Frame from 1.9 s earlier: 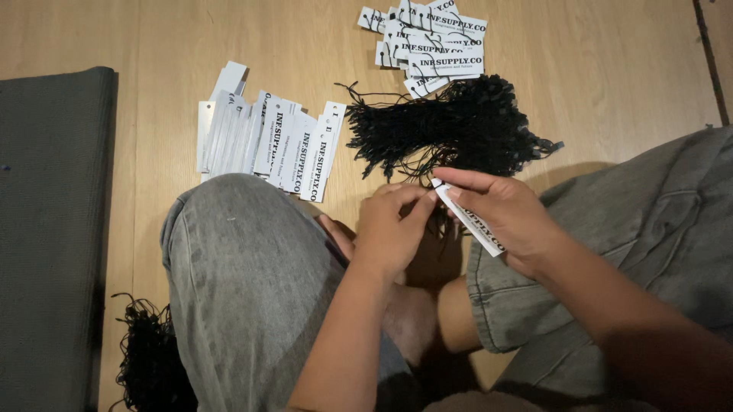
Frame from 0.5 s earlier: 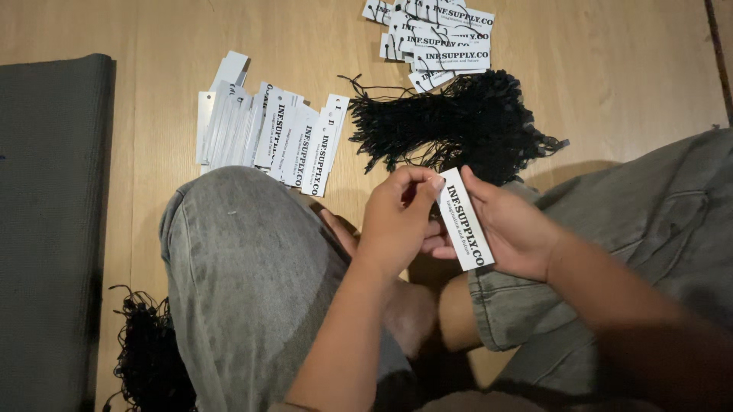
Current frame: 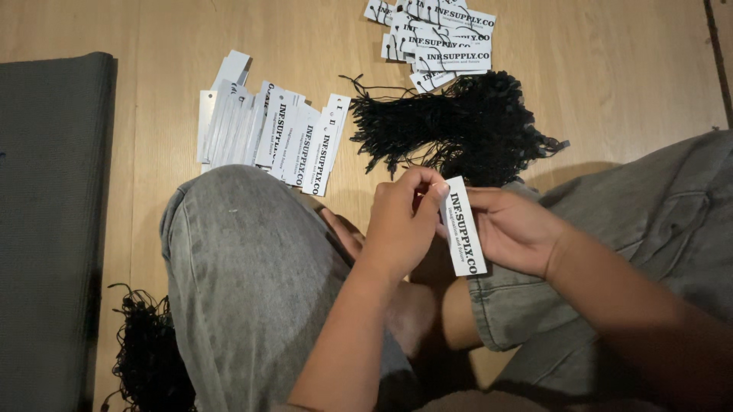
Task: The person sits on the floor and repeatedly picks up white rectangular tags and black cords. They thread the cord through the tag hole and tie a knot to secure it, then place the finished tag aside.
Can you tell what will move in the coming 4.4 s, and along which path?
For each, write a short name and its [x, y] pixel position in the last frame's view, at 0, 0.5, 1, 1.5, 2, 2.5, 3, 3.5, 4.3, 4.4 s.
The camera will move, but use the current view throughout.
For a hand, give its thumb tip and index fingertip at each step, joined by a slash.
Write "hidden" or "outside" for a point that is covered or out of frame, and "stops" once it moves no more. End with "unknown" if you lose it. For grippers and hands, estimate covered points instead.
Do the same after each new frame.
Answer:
white printed tag: [463, 227] [462, 218] [452, 217] [431, 202] [428, 177] [432, 181] [462, 216] [441, 208] [424, 171] [432, 161]
black cord: [444, 189] [442, 188] [441, 188] [427, 192] [420, 185] [414, 181] [449, 202] [432, 198] [422, 175] [424, 170]
left hand: [440, 186]/[446, 193] [434, 183]/[439, 188] [417, 183]/[423, 179] [394, 193]/[395, 201] [390, 185]/[393, 187] [387, 180]/[396, 182] [432, 194]/[428, 180] [410, 191]/[409, 181] [390, 176]/[391, 175] [396, 171]/[397, 173]
right hand: [449, 193]/[431, 196] [461, 189]/[452, 175] [468, 174]/[469, 159] [435, 207]/[438, 186] [434, 214]/[434, 194] [445, 198]/[445, 184] [457, 190]/[451, 170] [461, 172]/[455, 168] [446, 191]/[435, 191] [447, 190]/[437, 192]

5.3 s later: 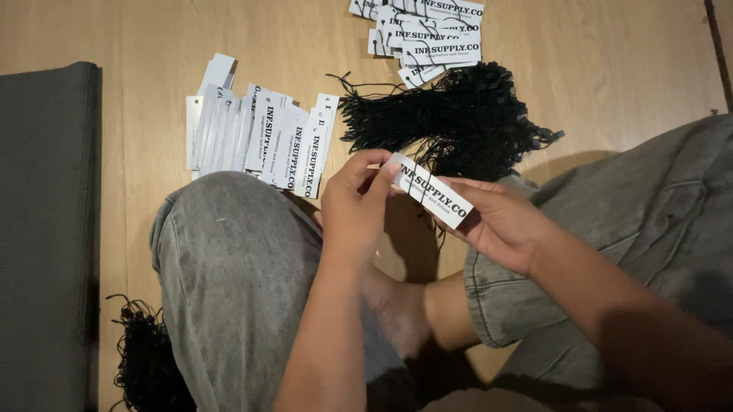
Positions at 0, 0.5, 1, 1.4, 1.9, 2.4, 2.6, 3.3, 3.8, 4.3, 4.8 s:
white printed tag: [431, 190] [415, 177] [420, 163] [418, 77] [425, 40] stops
black cord: [419, 188] [391, 175] [403, 161] [410, 78] [413, 42] stops
white printed tag: [315, 162] [315, 162] [315, 162] [315, 162] [315, 162] [321, 154] [313, 155] [290, 144] [393, 197] [420, 227] [442, 231]
black cord: hidden hidden hidden hidden hidden hidden hidden [435, 232] [427, 201] [445, 186] [446, 183]
left hand: [396, 163]/[400, 157] [377, 168]/[379, 170] [380, 154]/[380, 149] [362, 135]/[350, 122] [333, 157]/[339, 139] [320, 158]/[314, 139] [324, 159]/[312, 145] [305, 142]/[299, 134] [382, 172]/[389, 149] [421, 184]/[420, 179] [447, 194]/[449, 187]
right hand: [444, 183]/[430, 181] [458, 161]/[438, 186] [448, 174]/[441, 161] [442, 67]/[454, 66] [459, 18]/[468, 0] [412, 215]/[401, 201] [408, 208]/[413, 208] [438, 226]/[434, 221] [429, 206]/[428, 207] [452, 176]/[449, 173] [452, 172]/[444, 170]

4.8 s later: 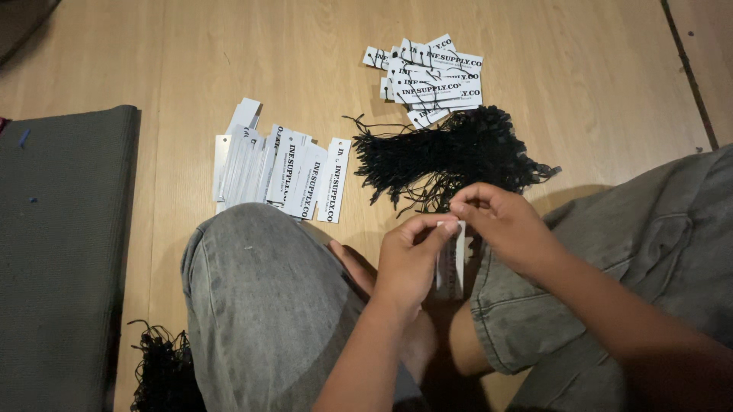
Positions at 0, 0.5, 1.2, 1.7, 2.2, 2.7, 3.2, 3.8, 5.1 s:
white printed tag: [450, 260] [436, 250] [447, 254] [442, 247] [412, 222] [387, 213] [356, 211] [403, 227] [454, 221]
black cord: [454, 214] [441, 209] [439, 213] [450, 209] [435, 211] [428, 210] [416, 206] [426, 203] [428, 199]
left hand: [455, 224]/[456, 218] [437, 214]/[434, 208] [451, 215]/[433, 217] [450, 216]/[444, 207] [399, 185]/[406, 179] [366, 178]/[377, 174] [326, 183]/[333, 176] [385, 189]/[387, 190] [431, 208]/[437, 220]
right hand: [459, 204]/[451, 202] [450, 216]/[444, 216] [453, 215]/[436, 216] [455, 215]/[437, 213] [454, 213]/[448, 204] [469, 209]/[453, 201] [469, 212]/[463, 205] [459, 195]/[445, 195] [447, 210]/[441, 203]

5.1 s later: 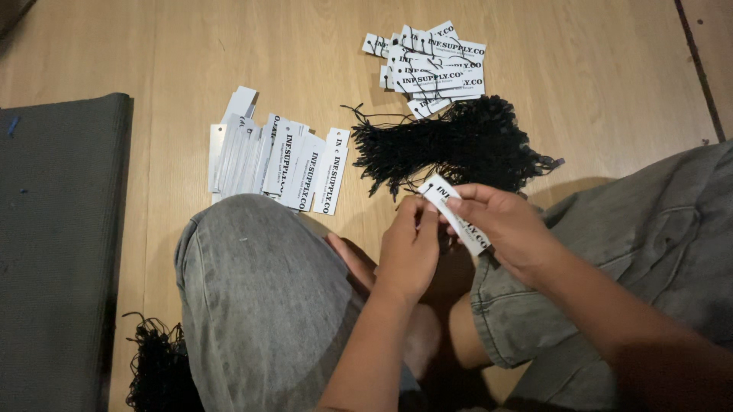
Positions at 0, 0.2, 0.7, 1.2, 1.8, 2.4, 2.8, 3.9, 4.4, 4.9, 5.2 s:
white printed tag: [455, 214] [452, 218] [455, 243] [472, 267] [420, 216] [440, 197] [433, 218] [435, 201] [425, 204] [447, 225] [459, 228]
black cord: [428, 191] [426, 194] [436, 201] [426, 211] [426, 207] [441, 199] [417, 201] [417, 199] [407, 205] [430, 216] [436, 213]
left hand: [431, 201]/[438, 213] [424, 200]/[434, 220] [420, 203]/[438, 225] [462, 219]/[467, 225] [395, 193]/[404, 197] [402, 194]/[411, 195] [406, 193]/[411, 200] [400, 193]/[396, 192] [392, 197]/[393, 194] [426, 198]/[417, 201] [453, 220]/[426, 207]
right hand: [448, 203]/[441, 196] [445, 207]/[443, 193] [455, 193]/[432, 223] [450, 199]/[431, 213] [452, 204]/[438, 195] [443, 218]/[423, 219] [454, 202]/[434, 201] [441, 219]/[422, 217] [439, 220]/[427, 220] [457, 216]/[444, 206] [455, 208]/[447, 198]

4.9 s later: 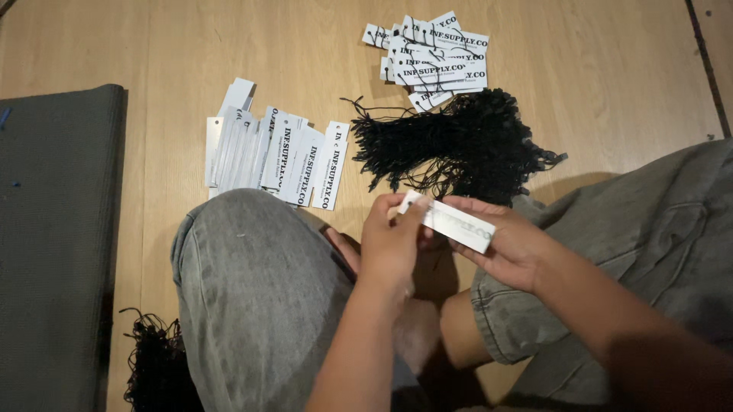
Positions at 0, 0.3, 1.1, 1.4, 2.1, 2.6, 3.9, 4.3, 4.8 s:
white printed tag: [448, 222] [460, 226] [435, 213] [446, 208] [442, 176] [436, 90] [442, 91] stops
black cord: [431, 213] [437, 210] [414, 211] [423, 207] [420, 173] [418, 91] [425, 91] stops
white printed tag: [329, 173] [329, 173] [329, 173] [329, 173] [329, 173] [329, 173] [320, 162] [368, 189] [415, 246]
left hand: [428, 195]/[418, 197] [455, 218]/[427, 204] [431, 211]/[423, 214] [444, 203]/[432, 207] [434, 171]/[428, 177] [371, 129]/[367, 133] [321, 142]/[328, 139] [364, 164]/[370, 156] [412, 197]/[415, 197]
right hand: [458, 213]/[445, 203] [456, 204]/[448, 195] [462, 180]/[441, 184] [448, 202]/[449, 175] [447, 165]/[438, 158] [445, 79]/[435, 74] [430, 219]/[420, 214] [437, 217]/[434, 218] [444, 200]/[437, 195]

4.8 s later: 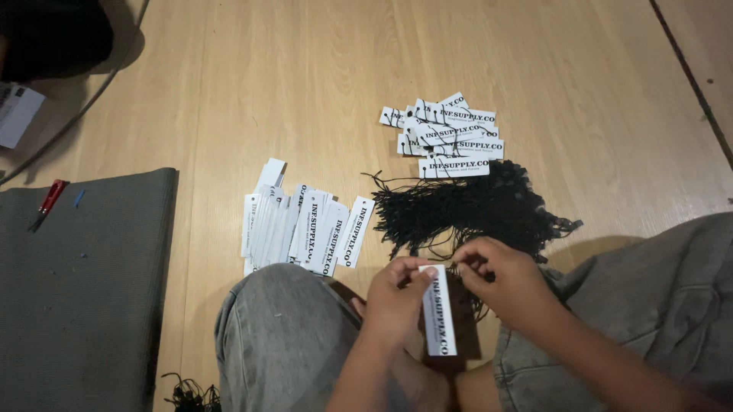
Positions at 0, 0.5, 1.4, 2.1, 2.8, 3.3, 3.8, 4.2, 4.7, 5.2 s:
white printed tag: [438, 310] [449, 315] [475, 322] [479, 319] [466, 315] [467, 312] [458, 316] [448, 314] [463, 320] [441, 358]
black cord: [451, 267] [448, 266] [458, 278] [457, 280] [461, 272] [453, 267] [457, 274] [454, 299] [462, 275] [479, 301]
left hand: [431, 271]/[434, 270] [445, 275]/[445, 274] [462, 287]/[458, 282] [460, 293]/[456, 290] [463, 286]/[462, 274] [447, 274]/[449, 266] [448, 281]/[449, 279] [437, 274]/[436, 275] [453, 268]/[464, 267] [474, 305]/[479, 311]
right hand: [463, 271]/[455, 265] [454, 286]/[449, 270] [468, 287]/[461, 266] [468, 287]/[460, 268] [468, 286]/[460, 266] [465, 274]/[459, 256] [457, 294]/[456, 256] [462, 275]/[451, 249] [471, 267]/[459, 243] [473, 260]/[466, 235]

